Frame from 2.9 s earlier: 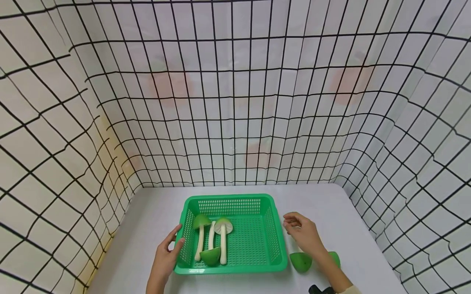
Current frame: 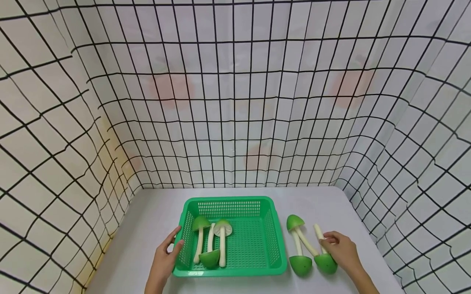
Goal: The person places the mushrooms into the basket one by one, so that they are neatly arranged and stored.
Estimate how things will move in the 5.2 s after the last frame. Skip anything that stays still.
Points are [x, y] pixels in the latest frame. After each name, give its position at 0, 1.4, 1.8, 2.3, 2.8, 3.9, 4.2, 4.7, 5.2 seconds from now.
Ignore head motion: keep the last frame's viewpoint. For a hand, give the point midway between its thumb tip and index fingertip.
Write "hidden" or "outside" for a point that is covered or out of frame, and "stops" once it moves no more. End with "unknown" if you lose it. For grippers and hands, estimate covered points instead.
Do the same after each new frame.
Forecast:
green-capped toy mushroom: [324, 252] [301, 237] [289, 233] [274, 229] [264, 230] [243, 243] [240, 246] [235, 249] [235, 248]
right hand: [324, 236] [302, 221] [290, 217] [276, 213] [266, 216] [244, 228] [241, 232] [239, 237] [239, 236]

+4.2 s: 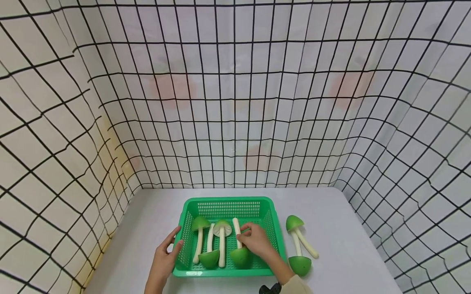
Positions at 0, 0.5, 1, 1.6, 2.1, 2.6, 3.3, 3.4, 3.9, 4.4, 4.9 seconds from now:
right hand: [241, 232] [239, 237] [238, 236] [240, 234] [245, 231] [251, 228] [266, 223] [268, 223] [279, 223] [288, 225] [299, 228]

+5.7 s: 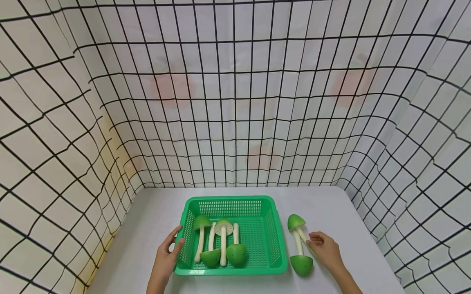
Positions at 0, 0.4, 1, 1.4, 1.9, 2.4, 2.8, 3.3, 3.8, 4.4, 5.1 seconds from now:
green-capped toy mushroom: [301, 233] [301, 234] [301, 233] [301, 231] [303, 228] [305, 224] [301, 220] [291, 212] [278, 210] [261, 213] [249, 220]
right hand: [311, 237] [311, 243] [310, 244] [310, 242] [311, 239] [311, 235] [308, 231] [298, 223] [287, 221] [269, 224] [258, 229]

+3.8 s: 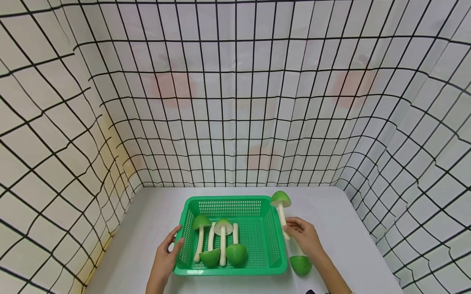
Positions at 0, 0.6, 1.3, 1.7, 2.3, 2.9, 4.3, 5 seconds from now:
green-capped toy mushroom: [282, 212] [265, 214] [253, 218] [250, 223] [248, 229] [248, 233] stops
right hand: [286, 221] [269, 224] [257, 228] [254, 233] [253, 238] stops

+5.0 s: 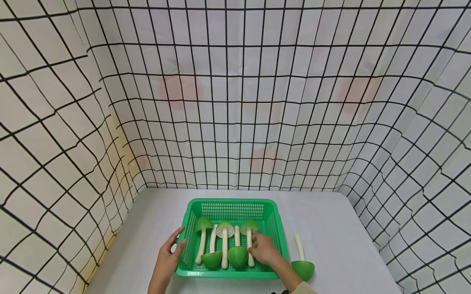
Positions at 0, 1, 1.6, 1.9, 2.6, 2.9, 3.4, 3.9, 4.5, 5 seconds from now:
right hand: [252, 243] [252, 242] [251, 240] [253, 238] [252, 242] [252, 241] [254, 237] [258, 230] [280, 223] [294, 222]

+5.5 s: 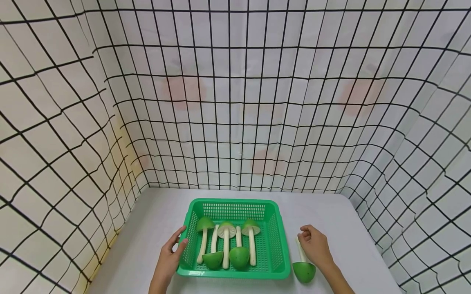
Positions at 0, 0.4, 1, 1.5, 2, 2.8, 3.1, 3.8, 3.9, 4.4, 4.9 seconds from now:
green-capped toy mushroom: [303, 261] [303, 261] [303, 262] [303, 263] [305, 262] [308, 250] [307, 245] [298, 236] [295, 235] [286, 232] [276, 233]
right hand: [302, 231] [303, 237] [303, 242] [303, 247] [304, 244] [309, 232] [307, 227] [298, 218] [296, 217] [287, 214] [276, 216]

